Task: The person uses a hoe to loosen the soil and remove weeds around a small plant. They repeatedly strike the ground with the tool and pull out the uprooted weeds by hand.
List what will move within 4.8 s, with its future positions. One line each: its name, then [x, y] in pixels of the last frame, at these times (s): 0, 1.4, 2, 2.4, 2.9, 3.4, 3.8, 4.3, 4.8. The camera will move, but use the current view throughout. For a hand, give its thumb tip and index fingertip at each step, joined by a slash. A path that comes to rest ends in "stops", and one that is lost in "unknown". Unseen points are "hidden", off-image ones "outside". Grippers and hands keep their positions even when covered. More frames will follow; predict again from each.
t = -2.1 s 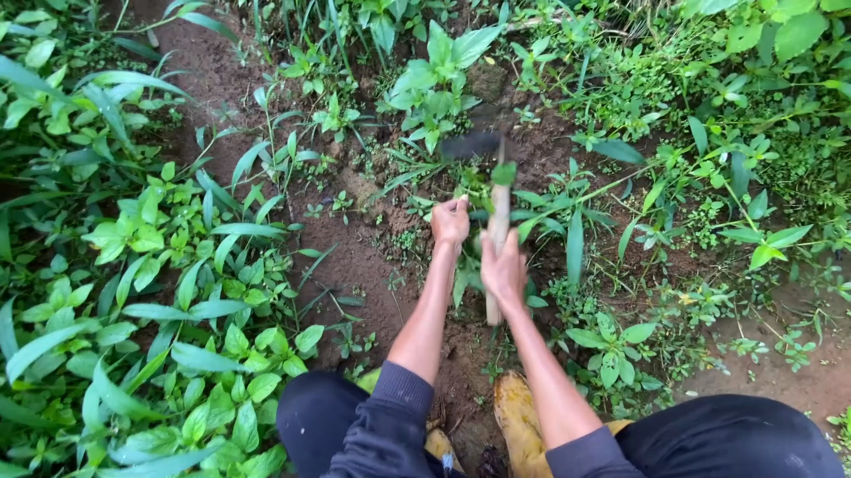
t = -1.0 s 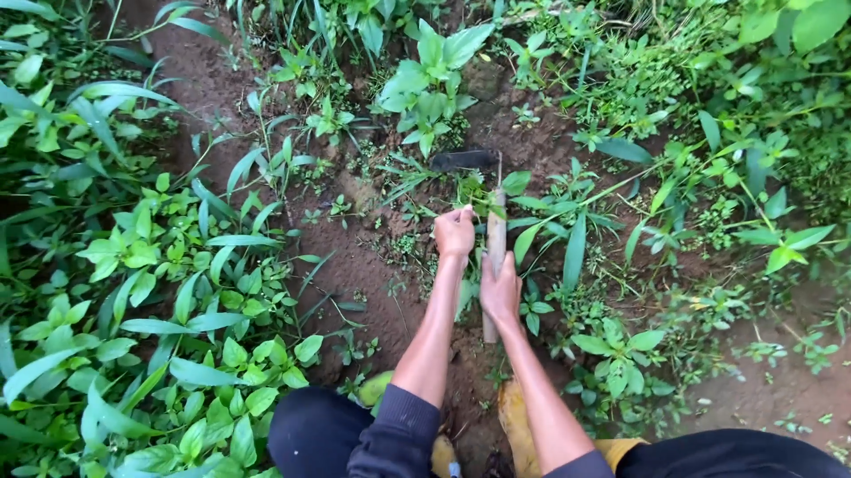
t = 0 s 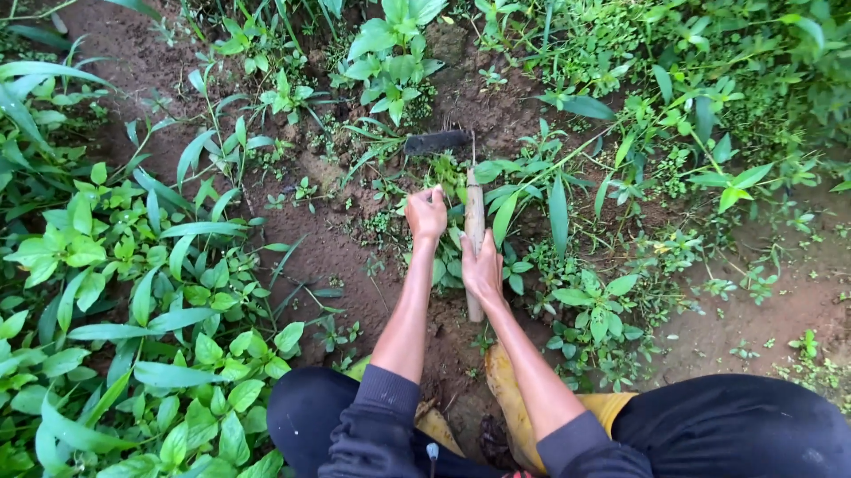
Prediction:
small hoe with wooden handle: [475, 210] [478, 214] [502, 205] [581, 206] [579, 216] [595, 220] [588, 223] [578, 230] [573, 239]
leafy weed clump with round leaves: [449, 183] [444, 206] [361, 257] [417, 309] [427, 335] stops
left hand: [438, 192]/[446, 197] [433, 207]/[439, 209] [356, 263]/[358, 265] [412, 320]/[406, 320] [482, 243]/[475, 233] [552, 210]/[527, 209] [537, 210]/[533, 221] [526, 186]/[530, 211] [518, 200]/[524, 218]
right hand: [459, 236]/[482, 231] [468, 238]/[482, 235] [480, 247]/[495, 237] [555, 233]/[554, 237] [556, 241]/[558, 247] [586, 233]/[578, 243] [578, 234]/[573, 246] [565, 238]/[566, 250] [555, 259]/[556, 264]

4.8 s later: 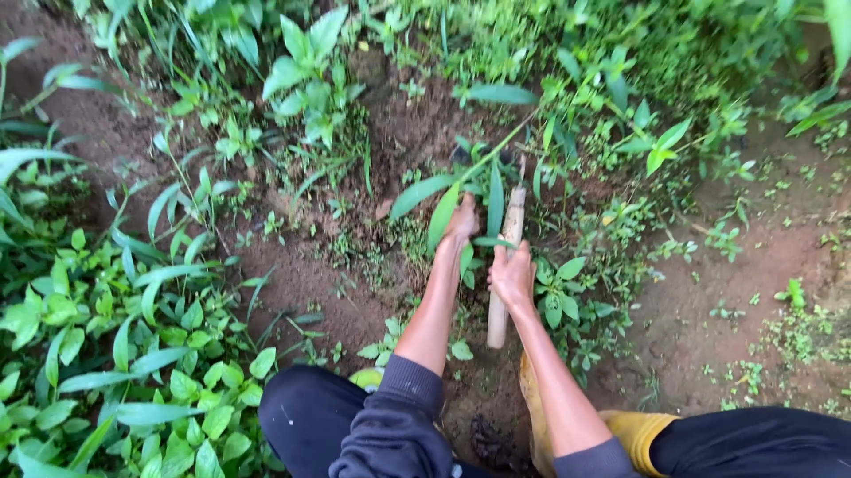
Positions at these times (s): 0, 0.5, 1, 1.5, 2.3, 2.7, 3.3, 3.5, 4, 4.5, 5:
small hoe with wooden handle: [513, 223] [518, 212] [522, 211] [513, 216] [503, 229] [480, 259] [480, 251] [470, 260] [447, 259] [466, 254] [471, 286]
grass weed tuft with narrow leaves: [472, 173] [473, 174] [473, 163] [467, 173] [466, 181] [450, 242] [365, 267] [367, 291] stops
left hand: [468, 197]/[478, 213] [497, 215]/[475, 226] [489, 186]/[470, 180] [471, 187]/[474, 200] [476, 192]/[474, 203] [455, 217]/[450, 232] [375, 270]/[339, 261] [419, 251]/[396, 242] [425, 252]/[427, 252] [393, 270]/[386, 263] [403, 258]/[401, 258]
right hand: [497, 245]/[504, 250] [510, 218]/[510, 227] [510, 221]/[513, 235] [504, 223]/[504, 238] [495, 235]/[502, 246] [477, 260]/[476, 275] [471, 251]/[471, 261] [458, 266]/[462, 277] [434, 273]/[453, 272] [454, 264]/[463, 266] [460, 307]/[484, 306]

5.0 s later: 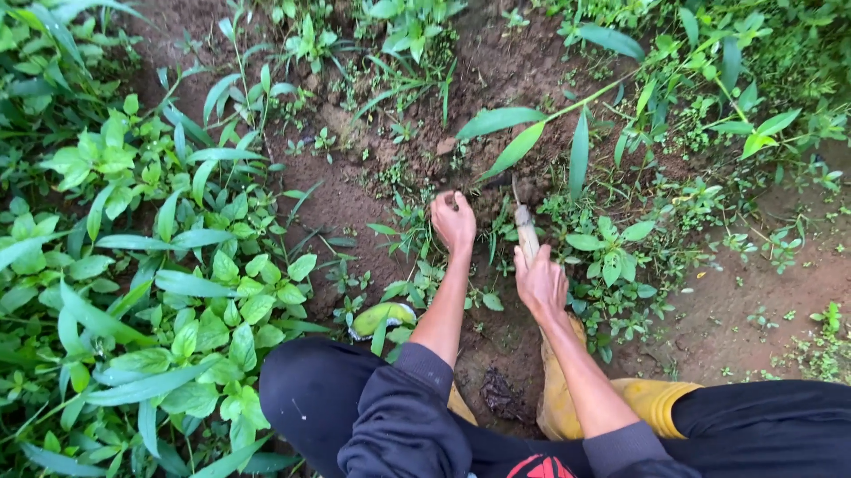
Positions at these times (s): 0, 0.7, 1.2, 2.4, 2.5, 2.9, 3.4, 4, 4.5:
small hoe with wooden handle: [527, 236] [559, 277] [684, 218] [647, 265] [632, 269] [622, 285] [605, 295] [625, 305] [595, 313]
broad-leaved weed clump: [610, 246] [610, 246] [610, 246] [610, 246] [606, 263] [608, 256] [611, 257] [602, 285] [628, 305]
left hand: [458, 197]/[455, 197] [501, 146]/[492, 145] [600, 209]/[603, 207] [599, 219]/[598, 217] [595, 230]/[583, 227] [585, 241]/[588, 240] [565, 218]/[558, 227] [605, 254]/[588, 257] [580, 262]/[566, 273]
right hand: [512, 254]/[534, 260] [550, 286]/[552, 298] [674, 217]/[647, 230] [637, 263]/[622, 276] [619, 267]/[608, 281] [612, 288]/[601, 296] [601, 292]/[585, 302] [614, 307]/[598, 312] [583, 311]/[567, 319]

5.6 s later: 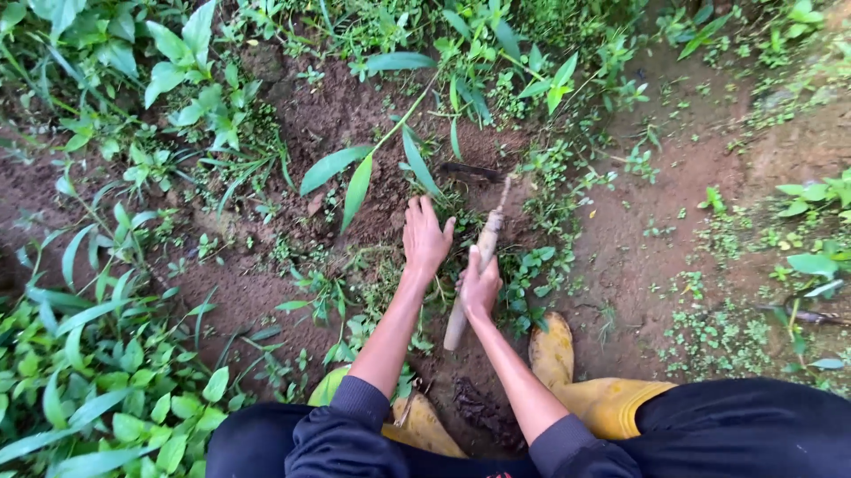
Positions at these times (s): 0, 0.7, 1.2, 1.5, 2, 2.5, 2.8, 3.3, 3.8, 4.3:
small hoe with wooden handle: [485, 242] [477, 268] [479, 286] [485, 306] [589, 277] [591, 263] [570, 273] [569, 272] [541, 301] [556, 284]
broad-leaved weed clump: [521, 272] [521, 272] [521, 272] [521, 272] [521, 272] [558, 266] [534, 286] [540, 276] stops
left hand: [452, 221]/[427, 201] [441, 236]/[443, 237] [432, 260]/[424, 258] [410, 246]/[403, 238] [516, 272]/[528, 254] [543, 270]/[546, 262] [563, 219]/[588, 201] [539, 234]/[537, 238] [526, 253]/[514, 258] [514, 271]/[505, 265]
right hand: [476, 249]/[472, 262] [465, 278]/[475, 285] [464, 298]/[471, 307] [475, 315]/[471, 331] [580, 275]/[560, 285] [589, 255]/[567, 271] [575, 256]/[550, 277] [571, 266]/[548, 285] [542, 295]/[520, 309] [554, 283]/[535, 298]

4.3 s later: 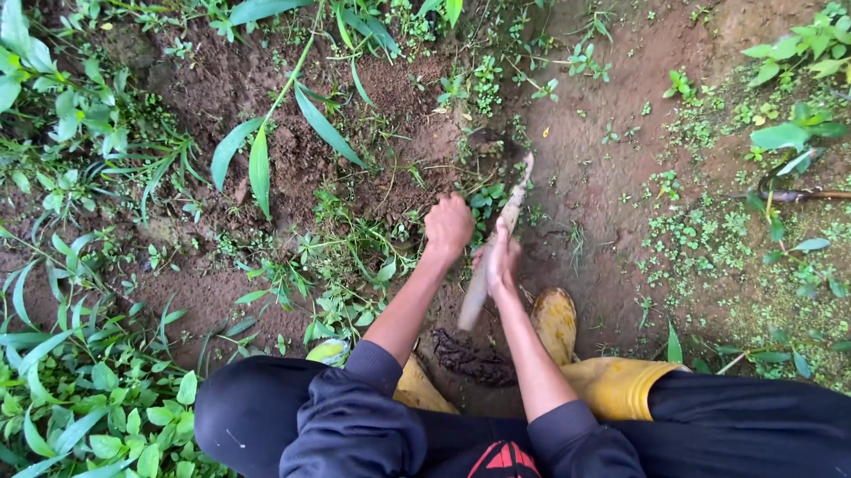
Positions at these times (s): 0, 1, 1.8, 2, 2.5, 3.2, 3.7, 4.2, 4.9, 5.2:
small hoe with wooden handle: [507, 219] [493, 228] [500, 259] [481, 271] [491, 242] [498, 276] [498, 268] [499, 260] [396, 239] [388, 270]
broad-leaved weed clump: [481, 210] [475, 208] [482, 213] [467, 223] [462, 231] [469, 246] [467, 244] [454, 254] stops
left hand: [467, 213]/[457, 209] [481, 236]/[453, 226] [473, 239]/[451, 230] [455, 232]/[449, 232] [453, 237]/[449, 235] [450, 247]/[443, 245] [443, 250]/[437, 246] [386, 208]/[373, 194] [359, 240]/[350, 239] [309, 263]/[311, 263]
right hand: [503, 218]/[489, 238] [490, 228]/[479, 248] [503, 255]/[488, 269] [475, 271]/[464, 290] [478, 249]/[484, 260] [487, 283]/[496, 296] [485, 275]/[494, 287] [486, 264]/[488, 277] [381, 257]/[405, 257] [377, 286]/[397, 283]

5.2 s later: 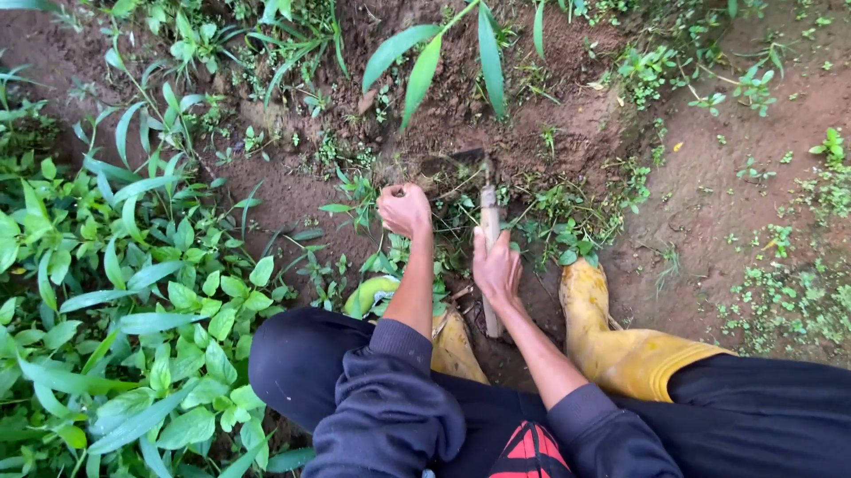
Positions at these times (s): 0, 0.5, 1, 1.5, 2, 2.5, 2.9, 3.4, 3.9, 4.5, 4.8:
small hoe with wooden handle: [489, 223] [489, 244] [487, 212] [488, 196] [557, 243] [645, 232] [654, 229] [622, 266] [630, 269] [562, 290] [589, 256]
broad-leaved weed clump: [561, 228] [561, 228] [561, 228] [561, 228] [561, 228] [589, 224] [585, 209] [564, 223] [573, 222] [556, 225] [537, 225]
left hand: [403, 192]/[404, 193] [376, 182]/[379, 180] [397, 177]/[397, 170] [415, 174]/[412, 168] [522, 125]/[523, 117] [587, 250]/[593, 222] [579, 220]/[584, 214] [555, 227]/[561, 227] [549, 230]/[551, 228] [538, 211]/[539, 208] [511, 214]/[509, 209]
right hand: [476, 235]/[490, 239] [475, 260]/[497, 264] [470, 225]/[493, 231] [472, 203]/[489, 212] [547, 251]/[538, 261] [635, 224]/[617, 242] [642, 228]/[626, 246] [614, 259]/[596, 275] [620, 268]/[603, 283] [555, 292]/[549, 304] [576, 255]/[574, 270]

